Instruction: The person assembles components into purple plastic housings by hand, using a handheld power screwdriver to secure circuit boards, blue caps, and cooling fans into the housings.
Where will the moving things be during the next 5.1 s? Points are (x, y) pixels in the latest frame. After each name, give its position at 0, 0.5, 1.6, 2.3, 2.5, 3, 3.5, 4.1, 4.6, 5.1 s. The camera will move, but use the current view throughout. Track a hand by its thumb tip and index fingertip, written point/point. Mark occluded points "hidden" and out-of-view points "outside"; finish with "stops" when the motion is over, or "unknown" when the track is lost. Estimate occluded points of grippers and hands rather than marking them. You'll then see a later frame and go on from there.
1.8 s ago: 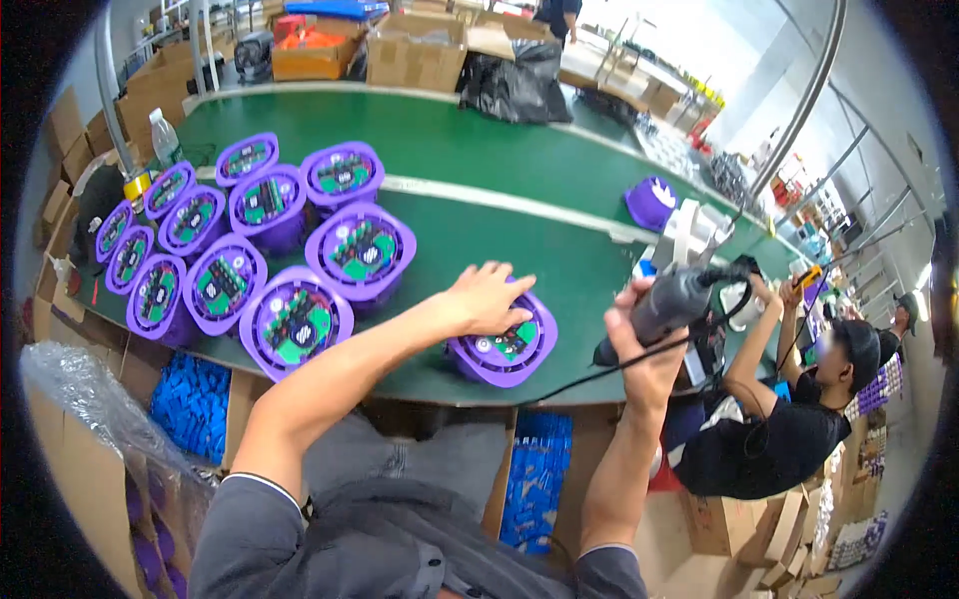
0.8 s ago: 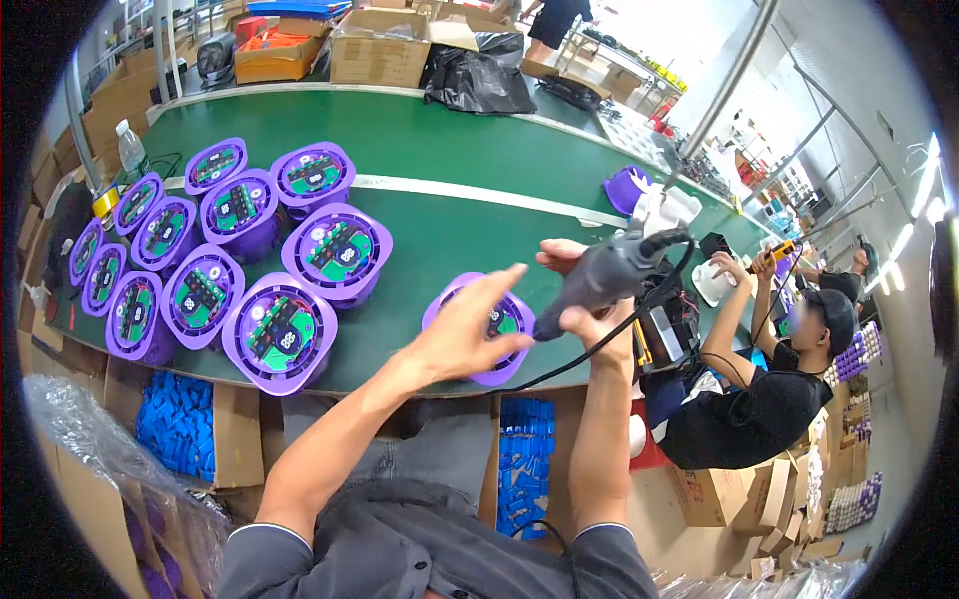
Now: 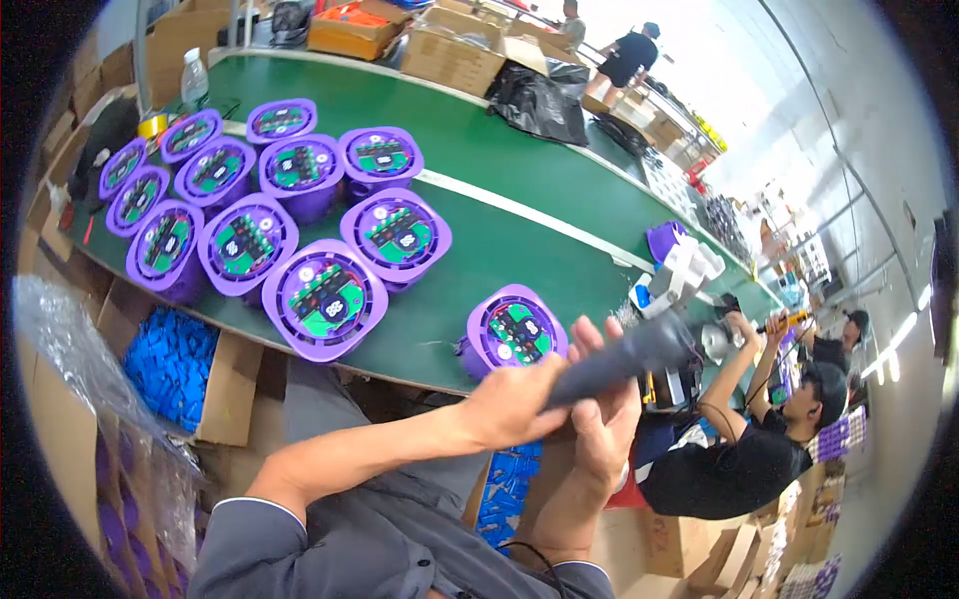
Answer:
dark gray corded power screwdriver: (626, 358) (726, 319) (655, 312) (630, 289) (630, 290) (627, 282) (637, 287) (650, 301) (592, 269) (578, 265)
purple housing with white fan: (514, 335) (516, 341) (493, 336) stops
green circuit board with display: (518, 332) (522, 335) (497, 330) stops
left hand: (563, 408)/(559, 369) (486, 326)/(472, 311) (455, 314)/(444, 300) (496, 349)/(496, 305) (496, 349)/(495, 306) (496, 350)/(494, 309) (496, 349)/(496, 310) (476, 308)/(474, 301) (462, 301)/(453, 299) (464, 301)/(457, 298)
right hand: (581, 397)/(623, 329) (699, 302)/(706, 305) (622, 295)/(634, 288) (593, 276)/(603, 267) (594, 276)/(605, 268) (590, 268)/(599, 262) (606, 272)/(613, 267) (632, 287)/(633, 275) (557, 257)/(567, 247) (541, 254)/(553, 243)

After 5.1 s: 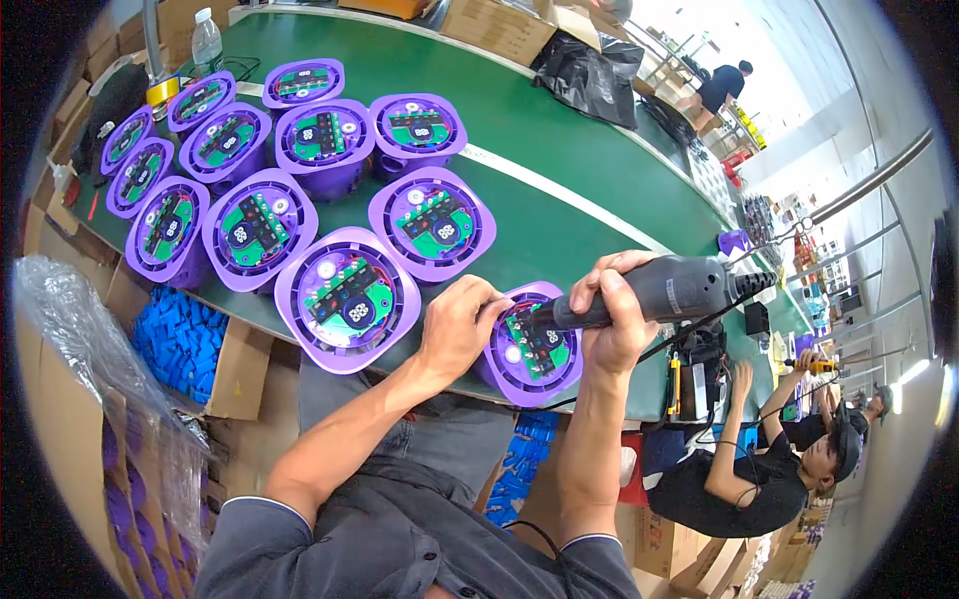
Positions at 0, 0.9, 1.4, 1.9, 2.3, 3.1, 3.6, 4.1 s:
dark gray corded power screwdriver: (647, 294) (720, 343) (801, 408) (799, 449) (757, 418) (734, 400) (733, 420) (598, 276)
green circuit board with display: (536, 340) (536, 340) (536, 340) (536, 340) (542, 340) (561, 318) (563, 277) (548, 277)
blue battery pack: hidden hidden hidden hidden hidden (508, 328) (539, 320) (534, 325)
left hand: (503, 302)/(496, 299) (512, 324)/(518, 314) (602, 320)/(599, 317) (618, 277)/(627, 267) (502, 336)/(557, 320) (580, 299)/(561, 304) (583, 257)/(580, 267) (568, 243)/(568, 263)
right hand: (608, 275)/(621, 262) (672, 303)/(682, 291) (753, 368)/(763, 357) (741, 415)/(757, 408) (690, 388)/(709, 373) (670, 375)/(686, 361) (723, 397)/(684, 334) (548, 292)/(570, 253)

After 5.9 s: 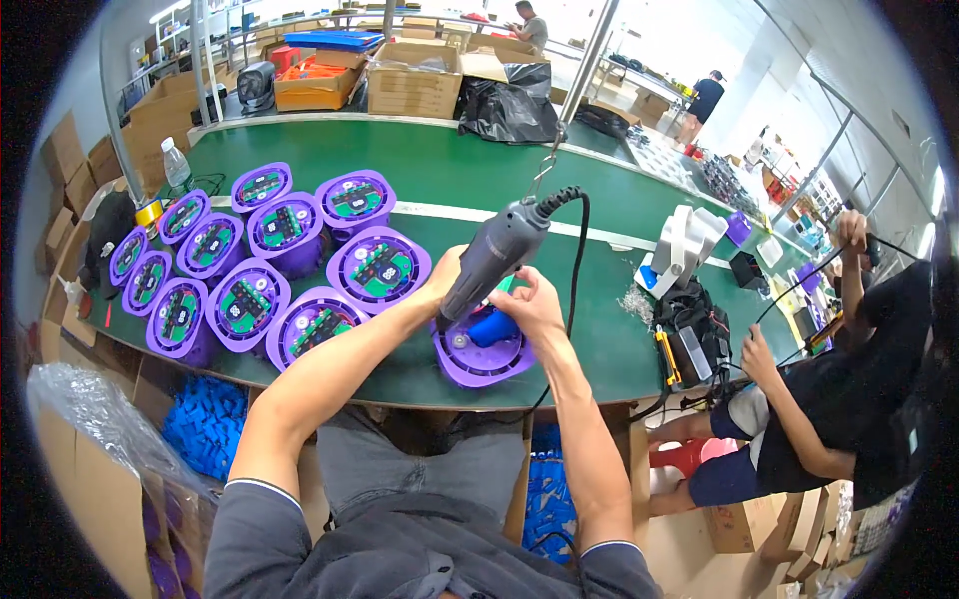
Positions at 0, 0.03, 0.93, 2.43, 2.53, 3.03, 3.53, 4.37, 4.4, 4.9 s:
dark gray corded power screwdriver: (493, 259) (493, 259) (493, 259) (493, 259) (493, 259) (493, 259) (493, 259) (493, 259) (493, 259) (499, 294)
purple housing with white fan: (484, 338) (484, 338) (484, 338) (484, 338) (484, 338) (484, 338) (484, 338) (500, 353) (498, 353) (485, 338)
green circuit board with display: (505, 289) (503, 289) hidden (512, 280) (493, 267) (510, 312) (528, 360) (520, 335) (520, 335) (514, 354)
blue battery pack: (491, 328) (490, 328) (491, 334) (528, 368) (517, 422) hidden hidden hidden hidden hidden
left hand: (500, 259)/(501, 253) (497, 256)/(500, 252) (505, 258)/(506, 265) (510, 248)/(496, 264) (509, 262)/(507, 261) (515, 321)/(513, 298) (512, 342)/(523, 315) (476, 400)/(499, 328) (480, 400)/(500, 329) (506, 391)/(521, 330)
right hand: (493, 293)/(504, 275) (490, 293)/(503, 275) (501, 299)/(508, 309) (565, 346)/(562, 370) (553, 416)/(560, 431) (564, 519)/(566, 523) (610, 400)/(620, 375) (532, 343)/(543, 300) (528, 346)/(538, 300) (471, 336)/(535, 286)

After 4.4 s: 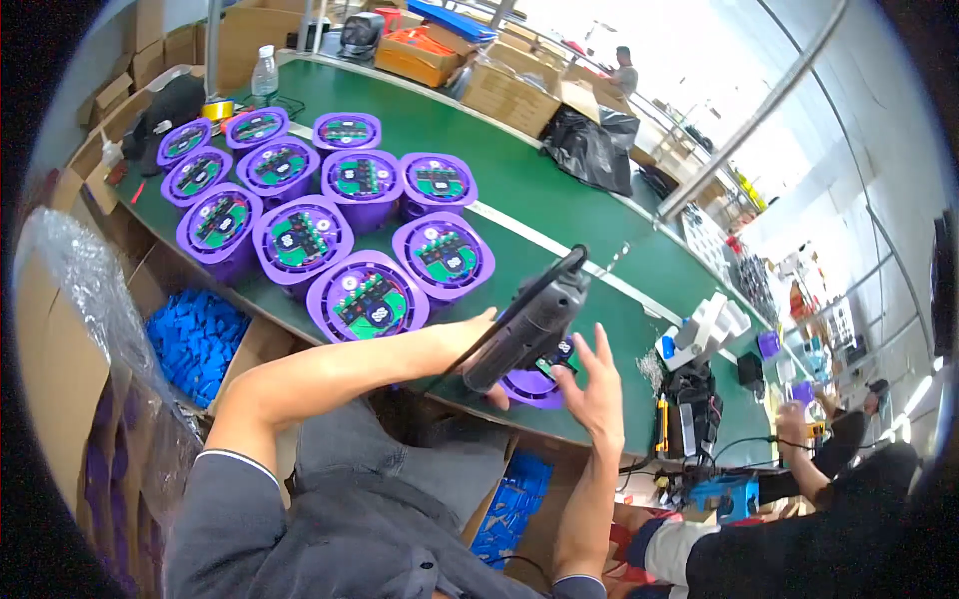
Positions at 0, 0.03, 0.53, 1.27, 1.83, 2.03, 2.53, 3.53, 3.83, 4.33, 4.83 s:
dark gray corded power screwdriver: (527, 326) (527, 326) (571, 316) (689, 411) (656, 389) (663, 390) (644, 388) (627, 377) (625, 372) (645, 388) (666, 390)
purple housing with white fan: (536, 370) (534, 369) (525, 352) (547, 375) (543, 358) (547, 357) (542, 345) (544, 345) (544, 345) (544, 345) (526, 343)
green circuit board with display: (556, 359) (556, 359) (544, 375) hidden hidden hidden hidden hidden hidden hidden hidden
left hand: (496, 407)/(540, 347) (499, 408)/(540, 348) (523, 406)/(557, 355) (515, 333)/(536, 354) (526, 350)/(500, 306) (547, 385)/(549, 314) (532, 376)/(552, 313) unknown
right hand: (561, 370)/(585, 334) (559, 371)/(583, 333) (529, 347)/(602, 320) (656, 408)/(701, 376) (606, 391)/(627, 373) (605, 385)/(630, 366) (608, 369)/(629, 360) (588, 360)/(609, 353) (584, 355)/(604, 350) (603, 371)/(624, 361) (625, 374)/(645, 364)

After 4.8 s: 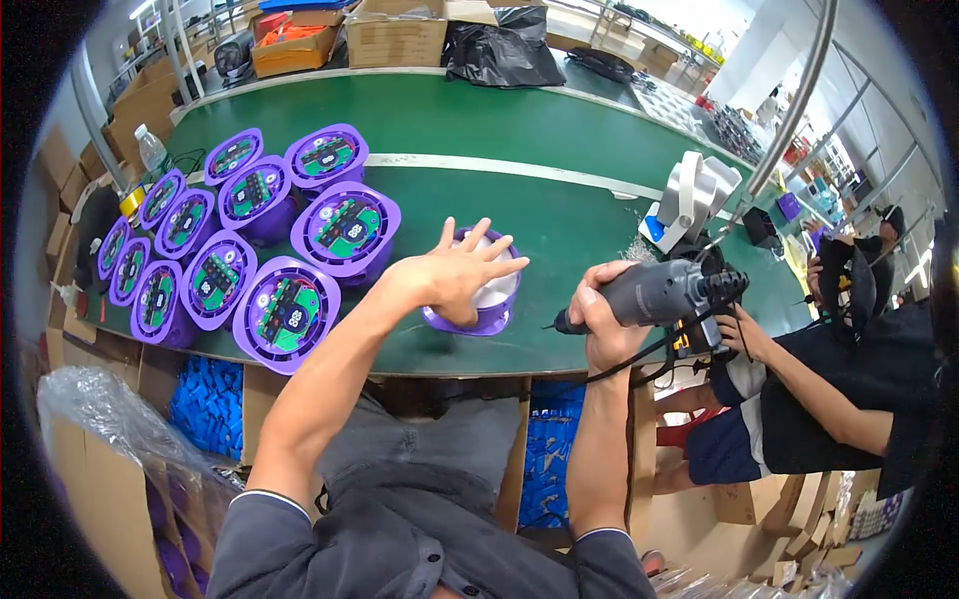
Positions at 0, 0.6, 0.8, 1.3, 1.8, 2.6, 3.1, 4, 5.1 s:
dark gray corded power screwdriver: (644, 297) (674, 288) (671, 288) (598, 278) (590, 275) (617, 273) (645, 274) (596, 248) (604, 255)
purple housing with white fan: (474, 285) (467, 280) (467, 280) (473, 284) (470, 282) (473, 287) (455, 280) (461, 287) (464, 286)
left hand: (470, 321)/(521, 258) (539, 303)/(545, 300) (551, 261)/(555, 252) (514, 285)/(519, 242) (516, 284)/(517, 244) (496, 302)/(513, 245) (533, 315)/(538, 303) (493, 313)/(509, 242) (474, 321)/(507, 252)
right hand: (581, 292)/(604, 272) (614, 276)/(640, 255) (617, 277)/(640, 259) (541, 274)/(563, 257) (535, 272)/(556, 254) (557, 273)/(576, 256) (583, 268)/(607, 249) (540, 245)/(560, 227) (551, 258)/(570, 236)

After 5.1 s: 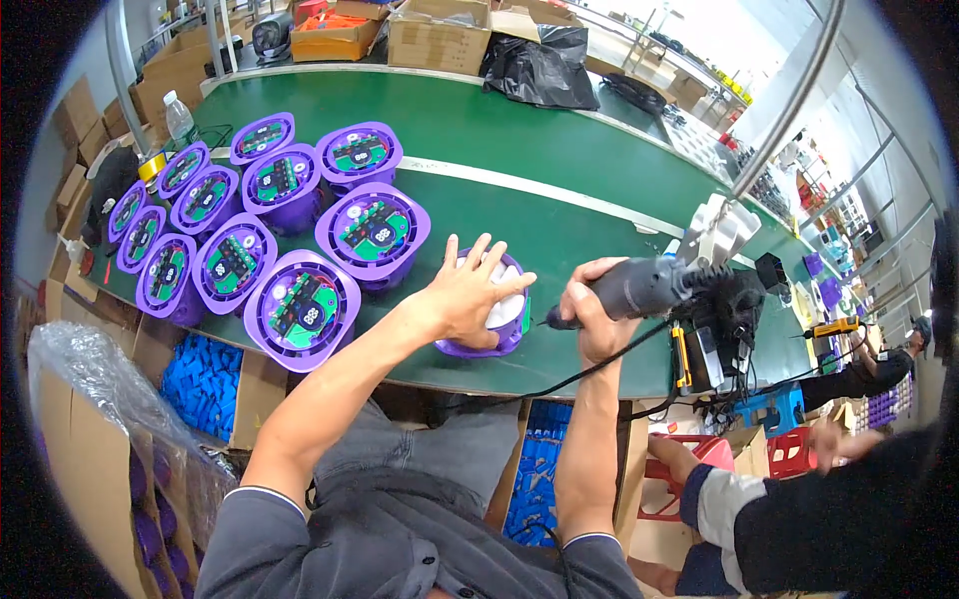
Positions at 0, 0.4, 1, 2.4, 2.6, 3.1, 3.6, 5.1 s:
dark gray corded power screwdriver: (629, 291) (637, 298) (623, 303) (602, 273) (580, 271) (564, 257) (667, 290) (503, 273)
purple housing with white fan: (482, 302) (479, 301) (483, 321) (466, 314) stops
green circuit board with display: (524, 314) (522, 318) (519, 356) (486, 369) (491, 370) (491, 370) (491, 370) hidden
left hand: (488, 338)/(530, 274) (488, 334)/(533, 277) (527, 333)/(507, 255) (496, 343)/(517, 275) (493, 342)/(510, 275) (485, 342)/(495, 274) (551, 329)/(548, 316) (478, 339)/(507, 272)
right hand: (578, 288)/(599, 268) (579, 298)/(601, 277) (565, 298)/(589, 279) (543, 276)/(558, 265) (523, 285)/(533, 275) (526, 275)/(537, 266) (606, 291)/(623, 280) (521, 329)/(526, 323)

